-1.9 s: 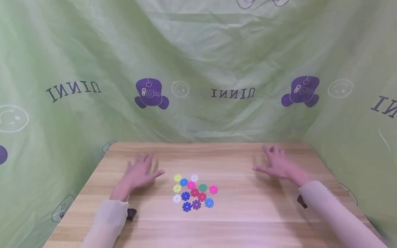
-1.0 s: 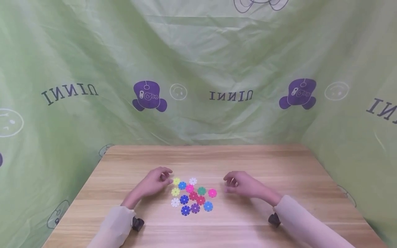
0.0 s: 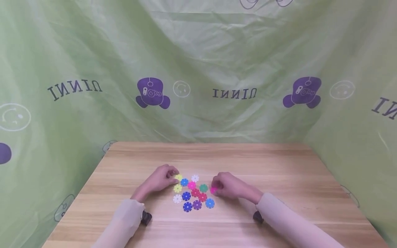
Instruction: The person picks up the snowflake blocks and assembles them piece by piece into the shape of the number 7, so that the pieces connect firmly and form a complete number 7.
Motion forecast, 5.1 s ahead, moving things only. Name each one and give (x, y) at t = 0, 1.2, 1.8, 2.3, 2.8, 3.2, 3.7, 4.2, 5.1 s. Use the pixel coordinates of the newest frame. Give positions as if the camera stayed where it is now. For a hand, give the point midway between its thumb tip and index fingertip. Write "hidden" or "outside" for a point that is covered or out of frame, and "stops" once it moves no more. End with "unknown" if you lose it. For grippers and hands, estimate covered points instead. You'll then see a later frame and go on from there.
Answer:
pink snowflake block: (215, 190) (215, 187) (214, 171) (213, 169) (212, 171) (213, 171) (214, 171) (215, 170) (218, 169)
yellow snowflake block: (179, 178) (181, 175) (195, 170) (201, 170) (205, 172) (207, 172) (208, 173) (210, 172) (211, 170)
left hand: (178, 179) (180, 175) (194, 170) (200, 169) (204, 171) (206, 172) (208, 172) (209, 172) (193, 175)
right hand: (213, 192) (216, 188) (216, 173) (216, 172) (215, 175) (214, 174) (215, 174) (216, 173) (220, 172)

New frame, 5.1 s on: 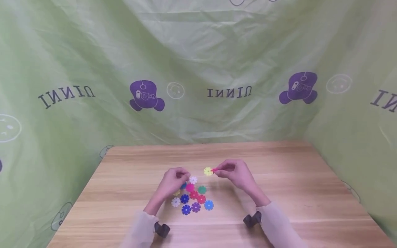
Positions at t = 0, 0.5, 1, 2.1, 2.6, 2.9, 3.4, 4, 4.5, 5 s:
blue snowflake block: (183, 185) (183, 185) (183, 185) (182, 184) (185, 183) (190, 179) (196, 176) (198, 175) stops
left hand: (189, 177) (182, 182) (183, 186) (182, 188) (184, 187) (188, 180) (193, 178) (196, 177) stops

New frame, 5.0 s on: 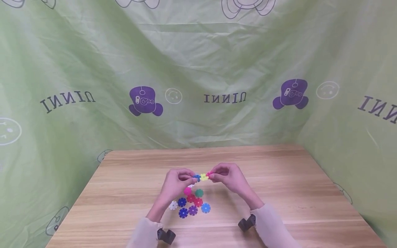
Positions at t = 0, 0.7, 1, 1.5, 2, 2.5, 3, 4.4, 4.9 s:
yellow snowflake block: (174, 197) (174, 197) (174, 197) (174, 197) (174, 197) (174, 196) (174, 197) (179, 194) (185, 187)
left hand: (196, 180) (196, 178) (194, 179) (185, 184) (176, 192) (172, 197) (174, 199) (176, 195) (184, 188)

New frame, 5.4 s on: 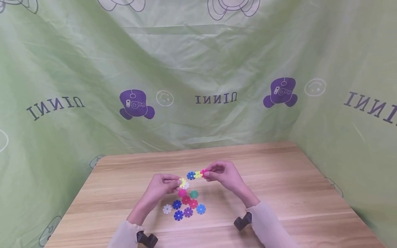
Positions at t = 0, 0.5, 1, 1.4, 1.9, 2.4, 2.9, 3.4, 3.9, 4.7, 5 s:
left hand: (179, 182) (180, 179) (181, 179) (181, 177) (181, 179) (182, 179) (183, 182) (185, 181) (183, 178) (176, 183) (173, 191)

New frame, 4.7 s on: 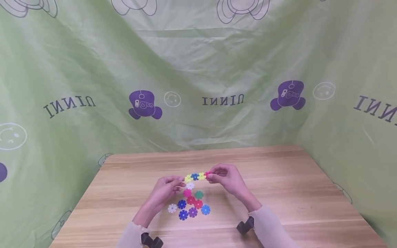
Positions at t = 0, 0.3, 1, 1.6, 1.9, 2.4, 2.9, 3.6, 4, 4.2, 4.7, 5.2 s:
white snowflake block: (172, 208) (172, 208) (172, 208) (173, 207) (172, 206) (172, 206) (178, 195) (181, 181) (183, 179) (183, 178) (183, 180) (187, 181)
left hand: (182, 182) (179, 191) (174, 201) (173, 208) (173, 208) (172, 209) (176, 195) (180, 181) (181, 179) (181, 179) (182, 180) (186, 181)

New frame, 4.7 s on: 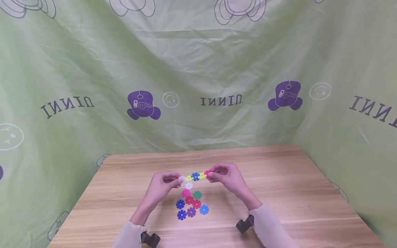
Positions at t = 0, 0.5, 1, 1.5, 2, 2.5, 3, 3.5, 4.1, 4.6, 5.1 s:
yellow snowflake block: (202, 176) (204, 175) (202, 176) (202, 175) (203, 173) (203, 172) (204, 172) (206, 170) stops
blue snowflake block: (195, 176) (197, 176) (196, 176) (195, 176) (197, 173) (197, 172) (197, 173) (199, 170) (201, 168) (206, 163) (204, 163)
yellow snowflake block: (189, 178) (191, 178) (189, 178) (189, 178) (190, 176) (190, 175) (190, 175) (193, 171) (196, 166) (202, 159) (201, 159)
white snowflake block: (182, 180) (185, 181) (183, 180) (183, 180) (184, 177) (184, 176) (184, 176) (186, 172) (190, 165) (199, 155) (197, 154)
dark blue snowflake block: (181, 205) (181, 205) (181, 205) (181, 205) (181, 205) (181, 205) (181, 205) (180, 204) (180, 205) (181, 202) (188, 185)
left hand: (181, 180) (184, 181) (182, 181) (180, 180) (178, 190) (177, 200) (179, 205) (181, 207) (180, 209) (180, 205) (185, 188)
right hand: (208, 175) (210, 174) (208, 176) (208, 175) (210, 173) (210, 172) (211, 172) (212, 168) (214, 173) stops

